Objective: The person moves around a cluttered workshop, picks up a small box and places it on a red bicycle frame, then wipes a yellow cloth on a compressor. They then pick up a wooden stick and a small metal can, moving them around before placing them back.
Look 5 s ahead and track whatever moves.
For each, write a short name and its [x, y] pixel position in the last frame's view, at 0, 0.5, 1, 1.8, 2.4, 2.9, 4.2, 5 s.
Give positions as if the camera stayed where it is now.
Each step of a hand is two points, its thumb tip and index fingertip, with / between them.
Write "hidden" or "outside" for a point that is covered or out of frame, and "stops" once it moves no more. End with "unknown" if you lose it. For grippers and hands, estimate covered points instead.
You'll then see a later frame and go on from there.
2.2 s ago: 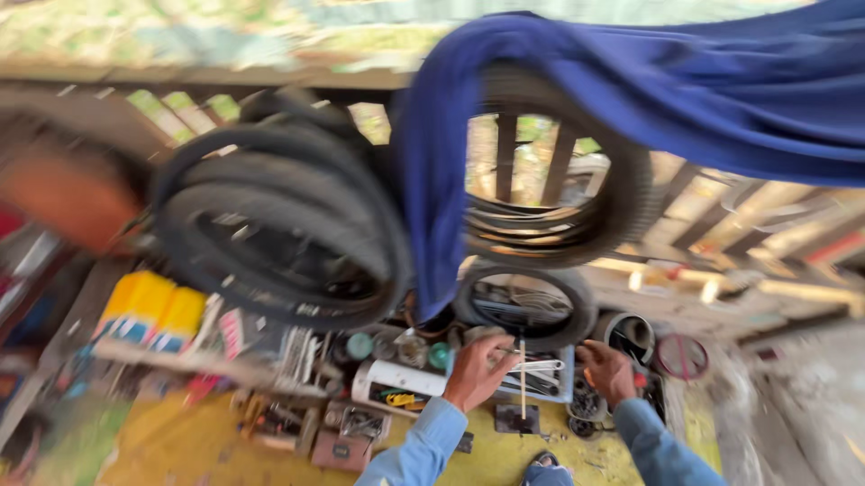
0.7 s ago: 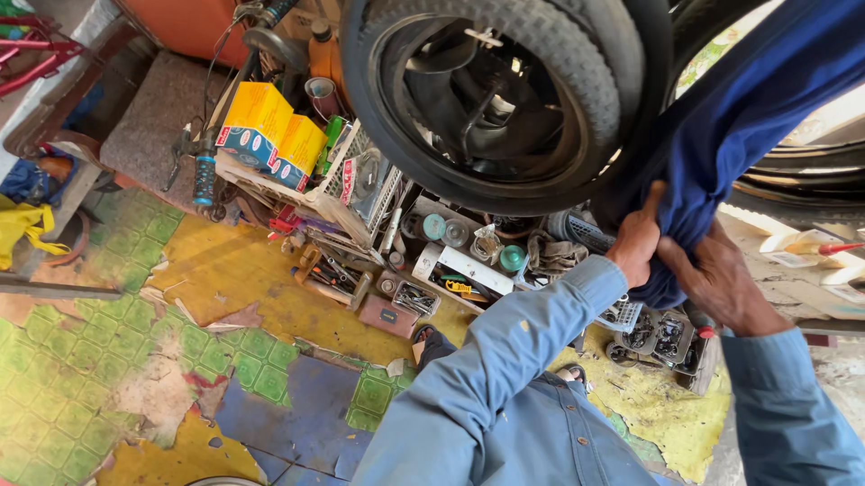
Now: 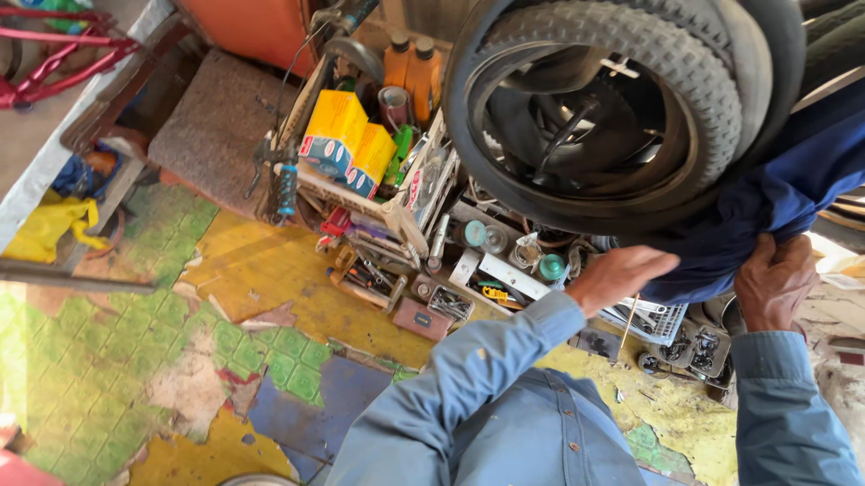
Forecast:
dark blue cloth: [777, 196] [721, 211] [692, 225] hidden hidden hidden hidden hidden
left hand: [671, 264]/[669, 262] [578, 285]/[569, 280] [519, 298]/[522, 297] [367, 277]/[372, 275] [325, 280]/[330, 279] [289, 298]/[293, 297] [331, 306]/[329, 305] [324, 306]/[322, 307]
right hand: [770, 243]/[771, 252] [736, 221]/[748, 213] [730, 227]/[739, 220] [518, 264]/[535, 253] [474, 312]/[491, 309] [402, 366]/[415, 369] [412, 337]/[412, 346] [434, 328]/[428, 336]

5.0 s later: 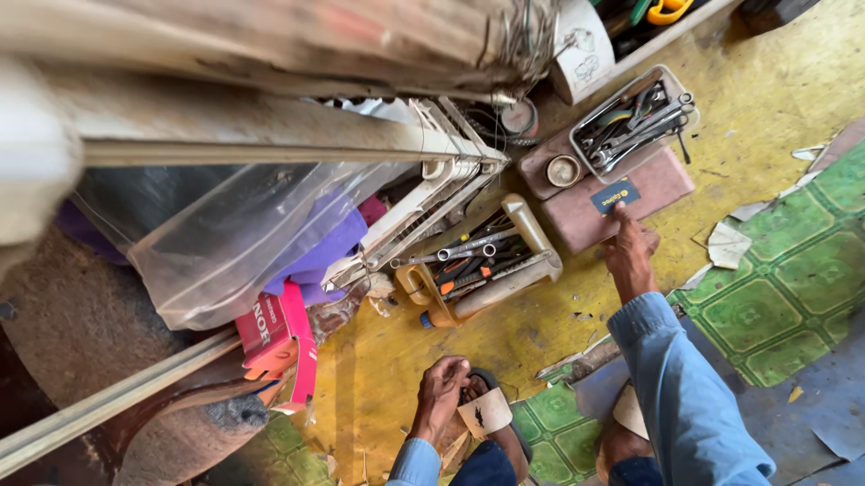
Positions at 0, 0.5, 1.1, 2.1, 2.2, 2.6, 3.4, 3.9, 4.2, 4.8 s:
flat pink box with dark blue label: [618, 198] [649, 253] outside outside outside outside outside outside stops
left hand: [465, 363]/[464, 362] [490, 383]/[491, 382] [490, 476]/[478, 463] outside outside outside outside outside outside outside
right hand: [619, 192]/[623, 211] [654, 252]/[657, 251] [563, 460]/[571, 434] outside outside outside outside outside outside outside

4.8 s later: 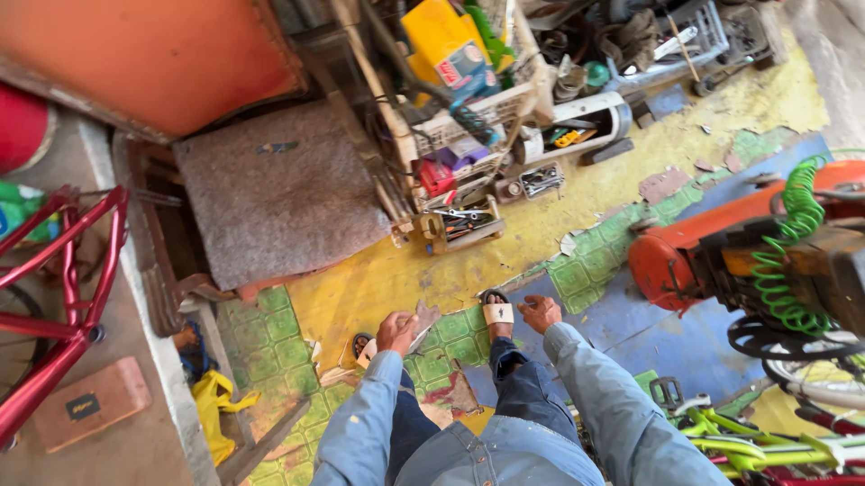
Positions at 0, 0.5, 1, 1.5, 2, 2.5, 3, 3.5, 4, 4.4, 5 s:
small plastic tub of wrenches: [541, 178] [541, 178] [541, 178] [541, 178] [541, 178] [538, 186] [542, 190] [555, 213] [560, 222] [559, 229] [434, 283]
left hand: [422, 308]/[414, 306] [482, 289]/[472, 287] [523, 271]/[510, 269] [526, 253]/[513, 253] [529, 219]/[521, 222] [519, 214]/[514, 207] [520, 201]/[514, 203] [530, 223]/[524, 221] [533, 227]/[526, 228] [535, 228]/[516, 225] [406, 306]/[401, 313]
right hand: [510, 297]/[519, 291] [566, 277]/[569, 273] [606, 251]/[607, 250] [588, 242]/[586, 243] [577, 204]/[578, 203] [557, 177]/[556, 179] [564, 187]/[563, 190] [578, 214]/[578, 217] [585, 220]/[585, 222] [582, 216]/[582, 218] [452, 253]/[456, 249]

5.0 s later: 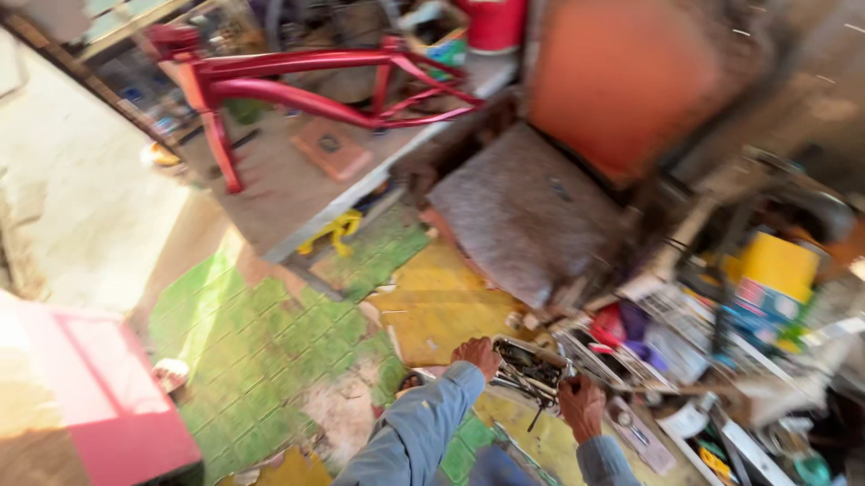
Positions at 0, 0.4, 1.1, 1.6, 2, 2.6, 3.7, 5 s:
small plastic tub of wrenches: [528, 370] [409, 295] [352, 193] [330, 151] [330, 146] [328, 153] [319, 145] [319, 145]
left hand: [497, 351]/[486, 350] [385, 280]/[380, 283] [329, 188]/[325, 191] [320, 147]/[321, 138] [324, 141]/[323, 137] [320, 151]/[318, 150] [310, 163]/[301, 159] [401, 207]/[404, 204]
right hand: [561, 377]/[565, 380] [451, 302]/[454, 306] [389, 211]/[390, 217] [366, 184]/[367, 189] [359, 178]/[361, 182] [356, 171]/[380, 172] [391, 196]/[404, 209] [420, 226]/[425, 237]

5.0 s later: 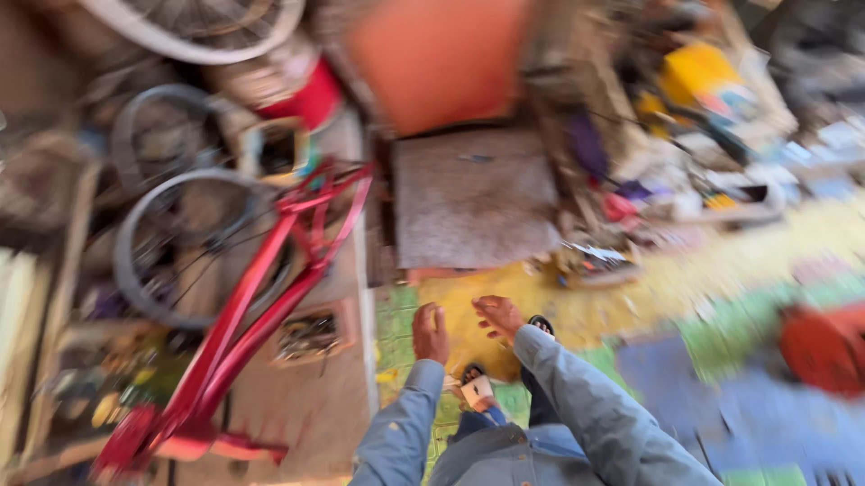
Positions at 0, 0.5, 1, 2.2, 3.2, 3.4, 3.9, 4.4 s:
left hand: [441, 301]/[435, 296] [568, 312]/[559, 304] [719, 350]/[701, 337] outside outside outside outside outside
right hand: [466, 295]/[468, 297] [606, 320]/[602, 322] [758, 375]/[743, 375] outside outside outside outside outside

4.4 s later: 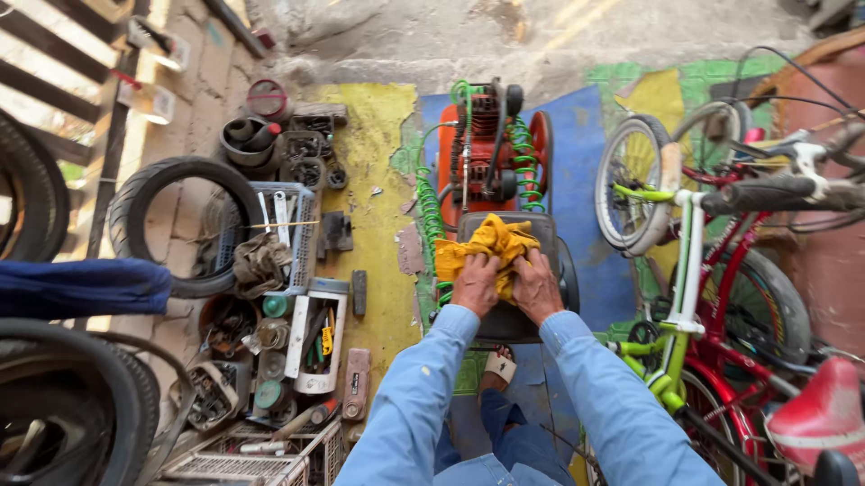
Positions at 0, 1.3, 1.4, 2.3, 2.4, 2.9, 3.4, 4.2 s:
yellow cloth: [489, 251] [501, 303] [506, 314] [480, 260] [473, 297] [483, 268] [530, 344] [508, 294]
left hand: [493, 276]/[498, 262] [474, 320]/[464, 303] [481, 330]/[472, 316] [473, 308]/[446, 293] [442, 333]/[419, 323] [421, 325]/[409, 321] [476, 310]/[456, 293] [487, 300]/[464, 300]
right hand: [519, 272]/[515, 263] [480, 339]/[487, 316] [485, 352]/[494, 329] [456, 288]/[460, 253] [457, 330]/[450, 299] [454, 296]/[453, 263] [510, 355]/[516, 334] [489, 314]/[483, 290]

